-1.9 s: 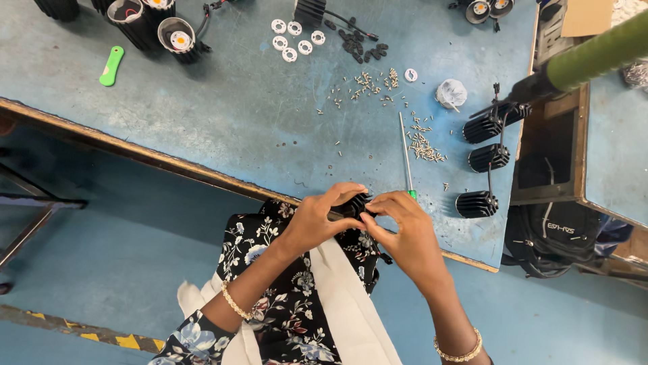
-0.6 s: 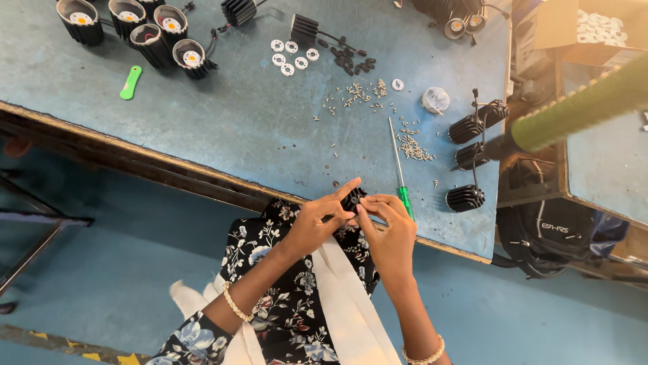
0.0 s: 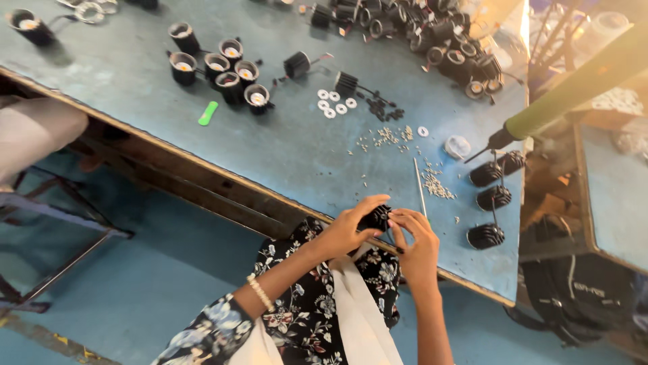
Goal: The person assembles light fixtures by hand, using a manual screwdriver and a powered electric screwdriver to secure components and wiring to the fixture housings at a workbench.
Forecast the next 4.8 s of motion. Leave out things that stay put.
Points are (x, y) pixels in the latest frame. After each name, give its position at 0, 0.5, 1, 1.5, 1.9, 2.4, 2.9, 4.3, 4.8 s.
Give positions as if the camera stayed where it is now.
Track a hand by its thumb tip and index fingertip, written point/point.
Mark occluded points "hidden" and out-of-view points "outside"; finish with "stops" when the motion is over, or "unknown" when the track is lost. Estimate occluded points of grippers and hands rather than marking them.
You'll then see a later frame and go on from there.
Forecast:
black finned light housing with wire: (375, 218) (382, 217) (382, 217) (382, 217) (382, 217) (382, 217) (382, 217) (363, 211) (365, 211)
green-handled manual screwdriver: (420, 193) (420, 193) (420, 193) (420, 193) (420, 193) (420, 193) (420, 193) (470, 222) (456, 275)
left hand: (380, 233)/(385, 198) (406, 298)/(415, 296) (400, 307)/(406, 299) (407, 297)/(398, 286) (408, 300)/(398, 286) (404, 297)/(406, 289) (407, 297)/(402, 285) (364, 227)/(376, 200) (368, 227)/(370, 205)
right hand: (391, 221)/(392, 215) (379, 313)/(375, 295) (376, 326)/(380, 319) (383, 320)/(385, 316) (383, 320)/(385, 316) (381, 320)/(382, 311) (381, 322)/(379, 314) (504, 239)/(509, 239) (493, 282)/(504, 282)

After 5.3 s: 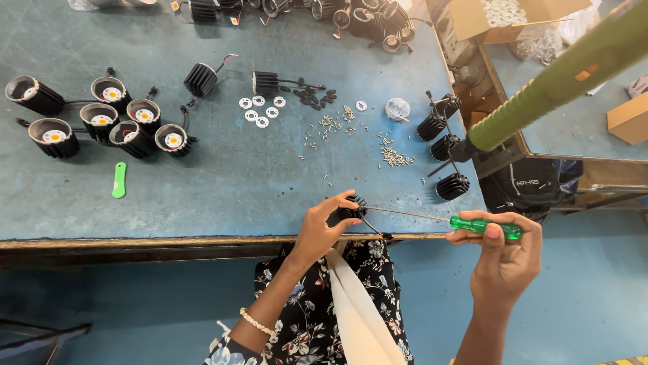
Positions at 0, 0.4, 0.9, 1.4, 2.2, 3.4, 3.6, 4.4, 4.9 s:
black finned light housing with wire: (350, 209) (350, 209) (349, 210) (350, 211) (348, 212) (346, 230) (342, 231) (351, 223) (351, 220)
green-handled manual screwdriver: (443, 220) (424, 190) (409, 184) (406, 184) (402, 179) (390, 194) (380, 187) (371, 180) (371, 180)
left hand: (359, 222)/(353, 204) (359, 222)/(352, 208) (358, 222)/(350, 210) (359, 225)/(351, 210) (359, 223)/(352, 196) (353, 243)/(353, 201) (355, 247)/(350, 200) (359, 242)/(356, 207) (360, 239)/(354, 207)
right hand: (492, 224)/(498, 215) (444, 170)/(464, 176) (429, 179)/(436, 168) (434, 179)/(409, 167) (417, 164)/(413, 141) (408, 218)/(406, 211) (398, 210)/(395, 202) (364, 209)/(355, 206) (365, 222)/(357, 212)

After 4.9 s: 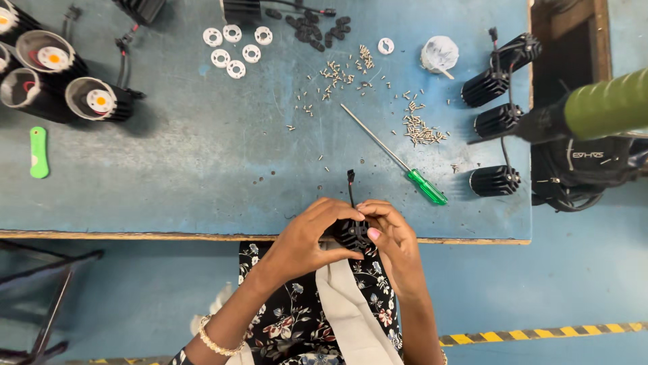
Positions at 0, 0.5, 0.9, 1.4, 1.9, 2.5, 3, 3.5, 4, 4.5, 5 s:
green-handled manual screwdriver: (395, 156) (395, 156) (395, 156) (395, 156) (395, 156) (395, 156) (395, 156) (395, 156) (395, 156) (395, 156) (457, 172)
left hand: (360, 260)/(359, 216) (361, 257)/(359, 223) (361, 252)/(361, 227) (363, 247)/(360, 218) (361, 246)/(361, 219) (362, 244)/(361, 218) (353, 232)/(358, 211) (353, 238)/(356, 222) (354, 240)/(352, 220) (352, 256)/(350, 223) (349, 260)/(346, 227)
right hand: (372, 232)/(363, 213) (363, 254)/(370, 218) (363, 249)/(369, 218) (366, 247)/(372, 220) (373, 240)/(371, 218) (368, 228)/(371, 217) (368, 232)/(372, 217) (366, 231)/(371, 219) (369, 232)/(372, 220) (413, 202)/(433, 188) (498, 229)/(505, 221)

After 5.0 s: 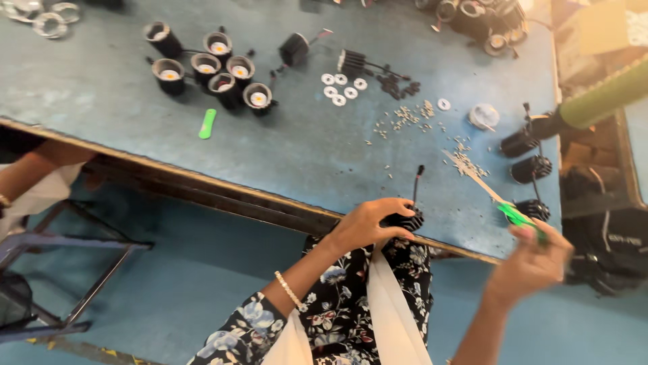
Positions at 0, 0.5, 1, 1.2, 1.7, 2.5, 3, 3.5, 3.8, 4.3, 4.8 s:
green-handled manual screwdriver: (494, 197) (535, 268) (508, 235) (506, 233) (507, 230) (506, 229) (506, 228) (491, 206) (483, 201) (484, 199) (492, 210)
right hand: (528, 225)/(534, 226) (620, 313)/(629, 292) (573, 257)/(582, 248) (571, 252)/(575, 243) (569, 247)/(576, 238) (569, 244)/(575, 236) (568, 244)/(577, 235) (517, 194)/(543, 194) (517, 196)/(517, 189) (514, 187)/(499, 171) (526, 212)/(500, 195)

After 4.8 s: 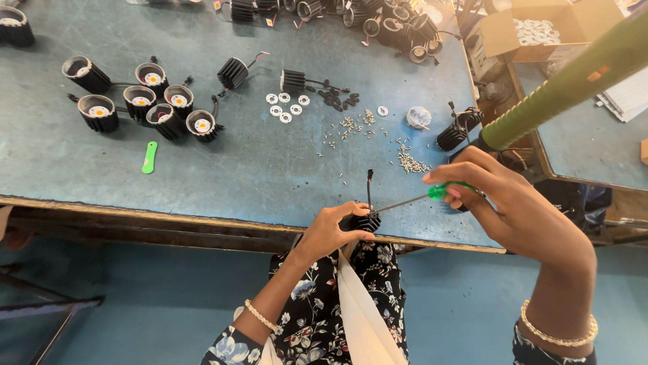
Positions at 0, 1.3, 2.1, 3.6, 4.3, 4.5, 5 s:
black finned light housing with wire: (363, 222) (358, 225) (361, 239) (360, 231) stops
green-handled manual screwdriver: (425, 196) (390, 190) (383, 184) stops
olive green electric screwdriver: (562, 91) (562, 91) (562, 91) (562, 91) (562, 91) (562, 91) (594, 100)
small silver screw: hidden hidden hidden hidden hidden (324, 145) (350, 156)
left hand: (371, 238)/(363, 216) (369, 237)/(366, 210) (373, 231)/(368, 210) (371, 229)/(364, 200) (323, 143)/(318, 138) (323, 141)/(317, 142) (348, 156)/(346, 157)
right hand: (453, 193)/(430, 182) (401, 218)/(400, 207) (371, 238)/(375, 218) (375, 224)/(378, 214) (400, 221)/(397, 216) (502, 202)/(505, 192) (609, 102)/(541, 105)

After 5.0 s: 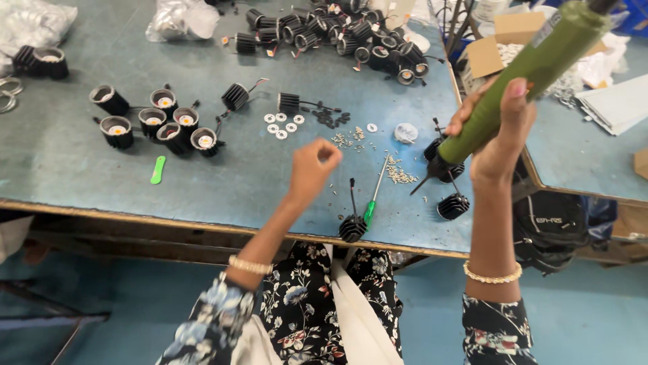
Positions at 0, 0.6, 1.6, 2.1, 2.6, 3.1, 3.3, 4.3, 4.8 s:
olive green electric screwdriver: (516, 88) (508, 107) (489, 118) (470, 135) (459, 137) (406, 135) (410, 133) (434, 142) (427, 138)
small silver screw: (339, 154) (368, 208) hidden hidden hidden hidden hidden hidden hidden
left hand: (338, 155)/(336, 156) (368, 213)/(364, 193) (361, 230)/(356, 208) (360, 228)/(356, 209) (360, 228)/(356, 209) (358, 232)/(352, 204) stops
right hand: (524, 88)/(484, 97) (531, 139)/(455, 131) (507, 132)/(442, 128) (475, 147)/(423, 138) (460, 147)/(415, 140) (402, 145)/(376, 143) (409, 142)/(379, 145) (445, 155)/(402, 141) (440, 154)/(398, 138)

